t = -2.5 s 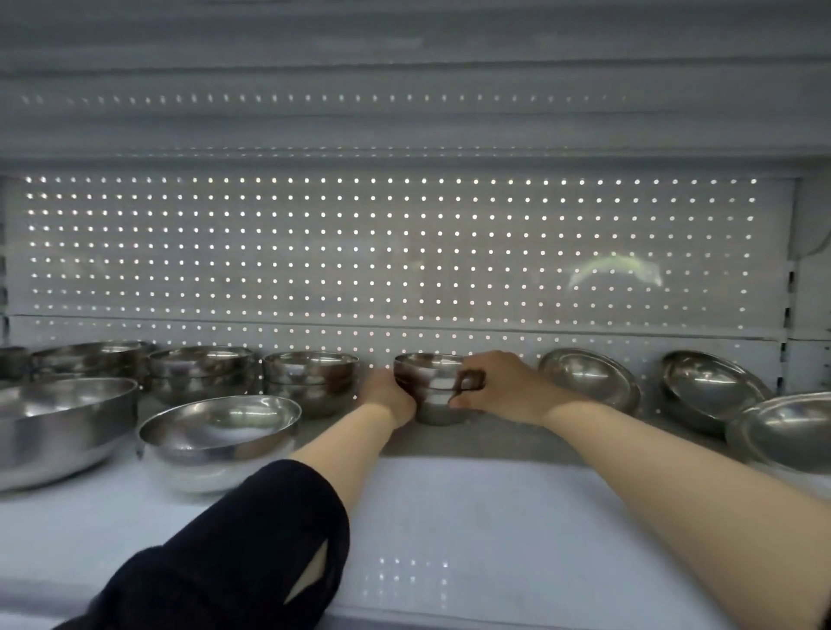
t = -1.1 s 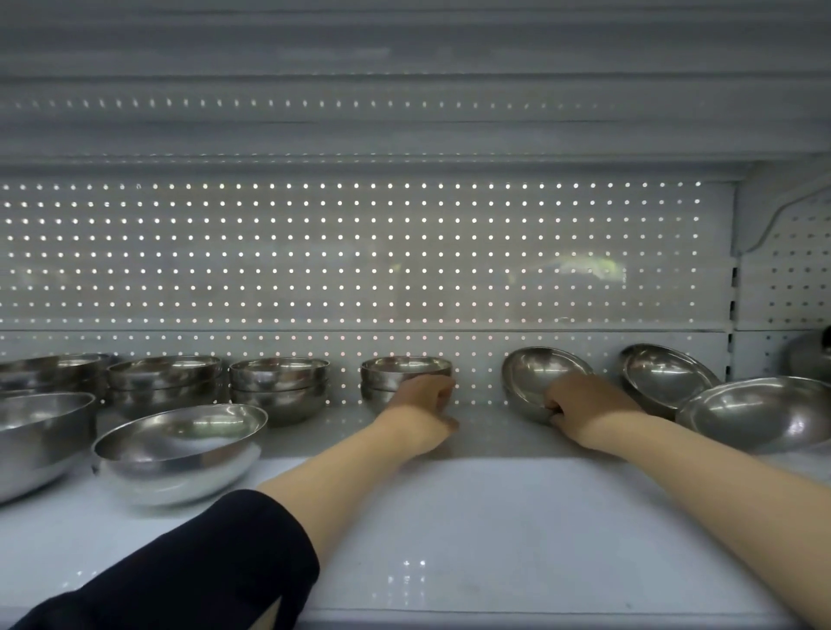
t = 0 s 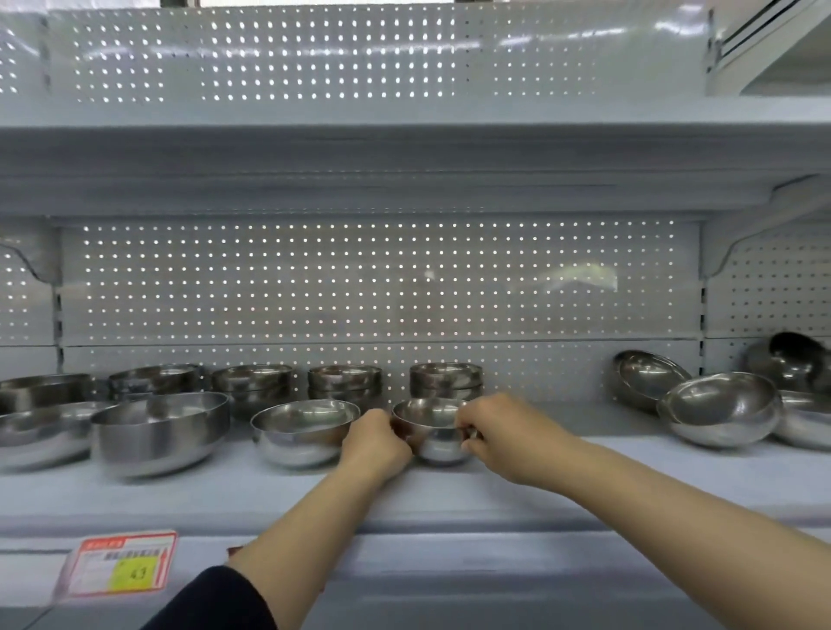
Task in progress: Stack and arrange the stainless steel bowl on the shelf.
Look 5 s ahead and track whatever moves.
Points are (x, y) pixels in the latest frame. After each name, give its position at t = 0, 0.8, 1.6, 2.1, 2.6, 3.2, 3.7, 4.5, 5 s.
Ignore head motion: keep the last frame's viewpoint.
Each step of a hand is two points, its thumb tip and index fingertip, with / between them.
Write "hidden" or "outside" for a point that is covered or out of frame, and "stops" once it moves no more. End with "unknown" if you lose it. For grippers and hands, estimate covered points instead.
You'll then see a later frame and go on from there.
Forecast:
shallow steel bowl: (719, 409) (719, 409) (685, 409) (537, 365) (530, 394) (531, 394) (539, 392) stops
shallow steel bowl: (805, 420) (805, 420) (805, 420) (805, 420) (805, 420) (805, 420) (805, 420) (768, 414) (724, 396)
left hand: (412, 448)/(407, 450) (580, 448)/(560, 413) (682, 434)/(666, 432) (533, 374)/(520, 377) (522, 404)/(513, 407) (516, 406)/(509, 408) (533, 377)/(517, 360) (683, 410)/(674, 389) (706, 403)/(721, 420)
right hand: (471, 436)/(472, 446) (598, 429)/(586, 417) (759, 416)/(762, 424) (580, 373)/(573, 376) (566, 401)/(563, 405) (568, 399)/(558, 400) (656, 364)/(646, 354) (795, 411)/(803, 412) (760, 404)/(766, 406)

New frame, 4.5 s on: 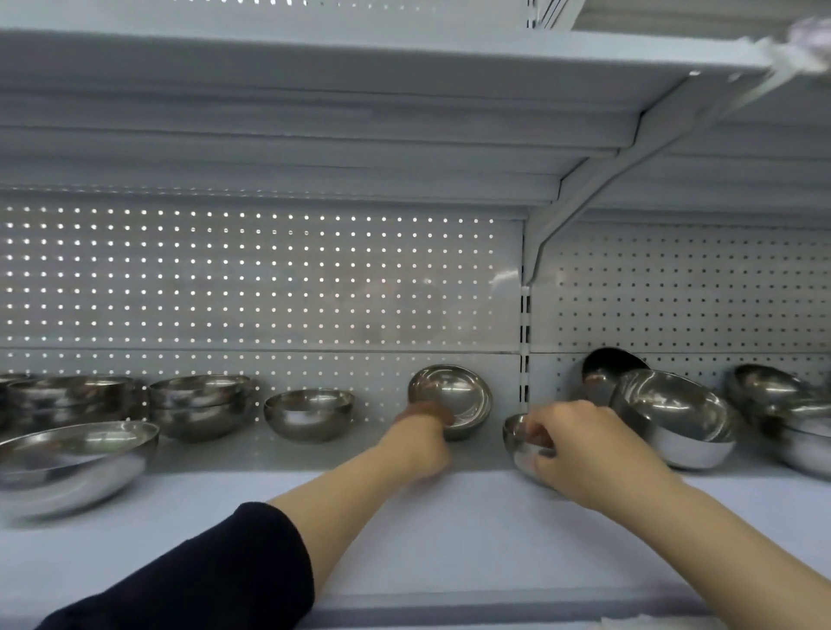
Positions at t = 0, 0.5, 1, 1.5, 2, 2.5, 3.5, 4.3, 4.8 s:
shallow steel bowl: (532, 446) (487, 422) (287, 420) (217, 461) (234, 466) (225, 464) stops
small steel bowl: (451, 400) (451, 400) (451, 400) (451, 400) (451, 400) (445, 400) (421, 401) (414, 414) (425, 407)
left hand: (440, 438)/(450, 411) (448, 431)/(446, 454) (244, 467)/(260, 437) (162, 517)/(174, 485) (152, 482)/(162, 435) (405, 402)/(397, 391) (385, 409)/(394, 409) (379, 421)/(379, 422) (440, 440)/(443, 428)
right hand: (525, 445)/(540, 446) (490, 435)/(500, 438) (269, 441)/(284, 440) (194, 486)/(206, 480) (218, 462)/(236, 443) (470, 398)/(453, 390) (449, 412)/(456, 421) (441, 423)/(442, 429) (535, 415)/(524, 405)

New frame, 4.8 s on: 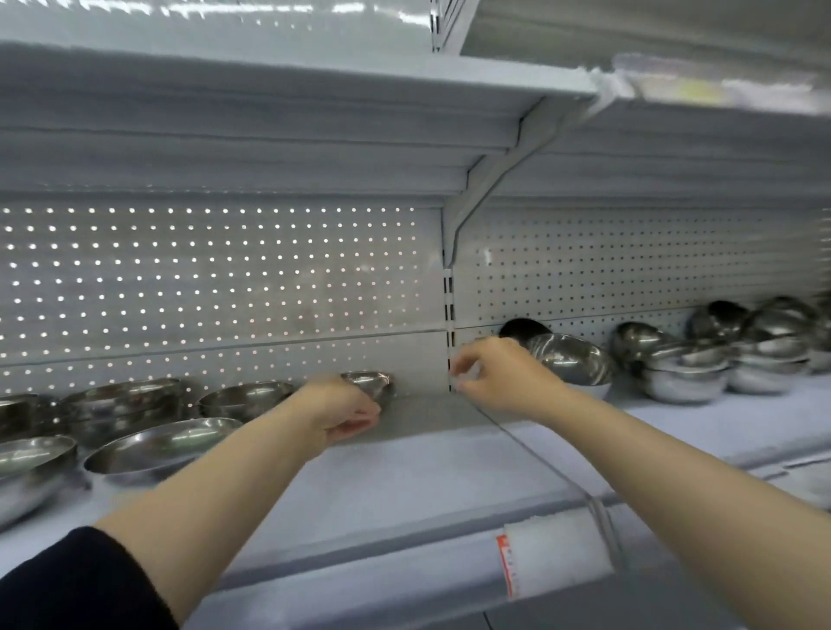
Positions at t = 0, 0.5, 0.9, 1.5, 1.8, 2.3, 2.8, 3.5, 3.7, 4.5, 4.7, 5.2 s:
large deep steel bowl: (571, 365) (563, 373) (552, 375) (534, 363) (446, 379) (345, 437) (352, 434) (341, 439) stops
deep steel bowl: (522, 333) (522, 333) (522, 333) (522, 333) (522, 333) (522, 333) (522, 333) (525, 355) (526, 355) (481, 365) (471, 375) (476, 375)
left hand: (375, 413)/(376, 401) (508, 374)/(511, 364) (534, 395)/(523, 372) (523, 385)/(516, 370) (451, 409)/(456, 392) (315, 487)/(343, 459) (307, 465)/(306, 407) (498, 383)/(485, 364) (493, 392)/(483, 367) (456, 360)/(445, 364) (439, 368)/(432, 370) (441, 354)/(435, 353)
right hand: (454, 381)/(446, 373) (586, 375)/(574, 364) (614, 396)/(593, 391) (586, 371)/(596, 378) (507, 381)/(513, 387) (404, 421)/(413, 426) (417, 409)/(394, 387) (569, 354)/(540, 335) (568, 361)/(548, 356) (505, 363)/(504, 363) (498, 369)/(489, 368) (503, 374)/(484, 364)

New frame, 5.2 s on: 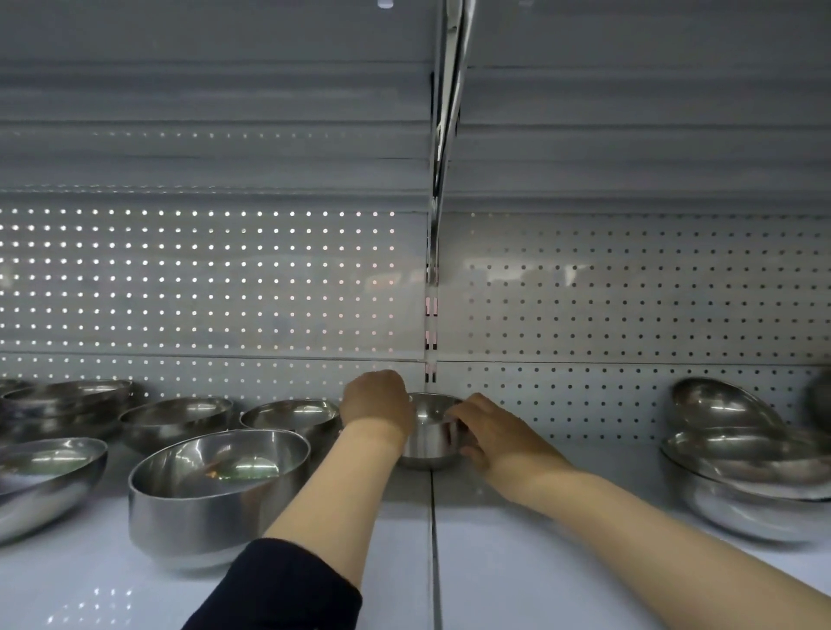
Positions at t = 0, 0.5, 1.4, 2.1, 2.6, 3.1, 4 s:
stack of two steel bowls: (750, 482) (750, 482) (793, 483) (736, 472) (583, 450) (434, 492) (431, 492)
left hand: (383, 398)/(385, 393) (538, 444)/(539, 408) (694, 521)/(678, 484) (669, 516)/(659, 474) (521, 498)/(527, 452) (376, 571)/(396, 518) (684, 514)/(679, 427)
right hand: (463, 436)/(442, 417) (691, 418)/(656, 399) (791, 481)/outside (769, 512)/(759, 492) (616, 495)/(657, 479) (472, 542)/(496, 516) (816, 470)/(783, 422)

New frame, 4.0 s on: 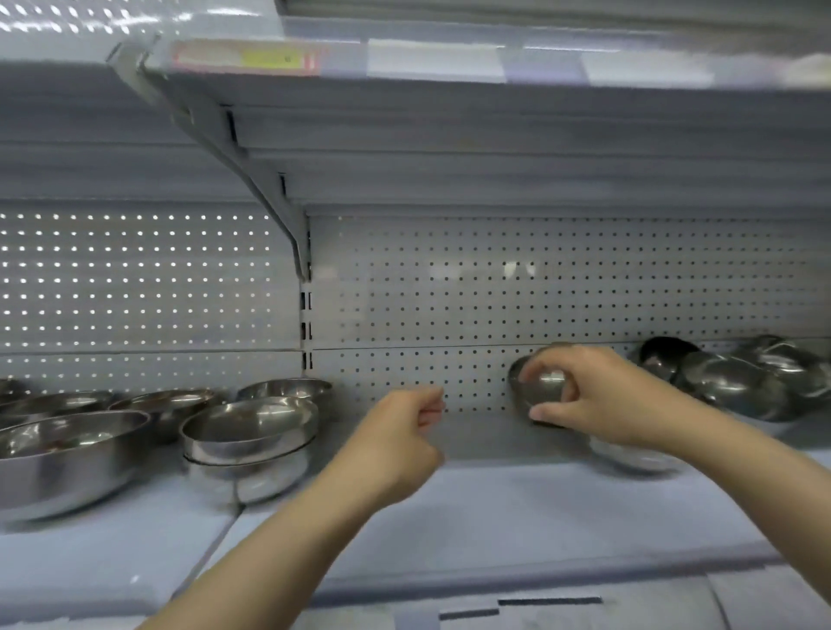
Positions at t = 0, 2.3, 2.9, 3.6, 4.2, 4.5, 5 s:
stack of two steel bowls: (636, 449) (469, 358) (417, 399) stops
left hand: (431, 451)/(446, 387) (437, 373)/(435, 365) (379, 412)/(382, 408) (392, 368)/(376, 329) (504, 418)/(496, 389) (507, 417)/(519, 398) (507, 422)/(511, 411)
right hand: (522, 410)/(511, 377) (487, 379)/(482, 361) (427, 420)/(427, 406) (485, 360)/(473, 342) (596, 410)/(566, 393) (580, 410)/(563, 410) (568, 407)/(558, 409)

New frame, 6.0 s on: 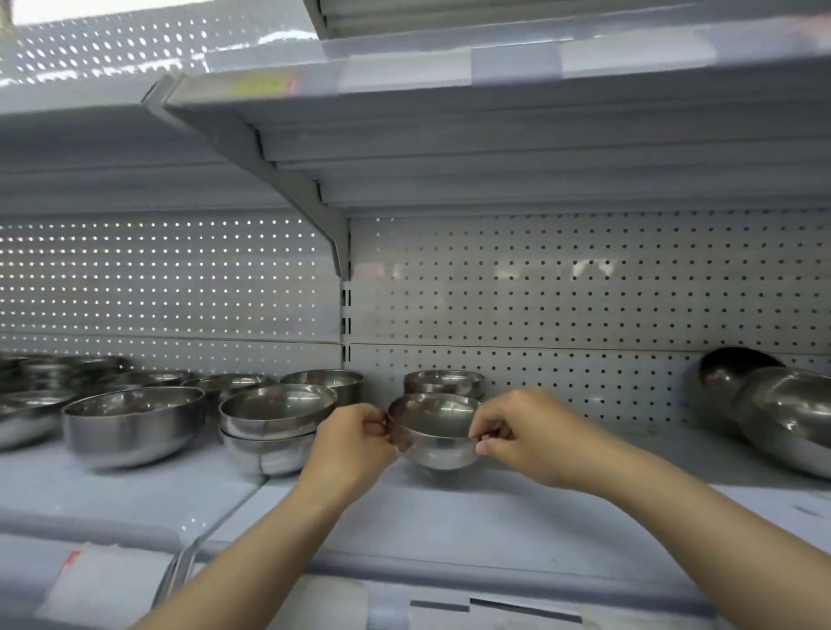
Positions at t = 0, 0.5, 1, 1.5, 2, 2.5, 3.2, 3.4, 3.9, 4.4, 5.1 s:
shallow steel bowl: (438, 430) (435, 446) (435, 446) (411, 447) stops
large deep steel bowl: (788, 418) (788, 418) (788, 418) (788, 418) (788, 418) (804, 425) (800, 425) (793, 423) (741, 435) (707, 449) (694, 449)
left hand: (405, 443)/(404, 435) (392, 457)/(397, 447) (387, 461)/(393, 443) (513, 416)/(530, 368) (716, 382)/(700, 354) (733, 448)/(698, 404) (746, 462)/(770, 445) (760, 473)/(749, 451) (681, 455)/(682, 441) (644, 462)/(664, 453) (639, 467)/(650, 447)
right hand: (474, 441)/(465, 445) (469, 458)/(460, 462) (467, 458)/(457, 462) (605, 419)/(587, 403) (750, 334)/(735, 323) (818, 379)/(791, 369) (823, 380)/(801, 382) (813, 373)/(795, 380) (773, 386)/(754, 391) (736, 409)/(732, 411) (736, 411)/(728, 416)

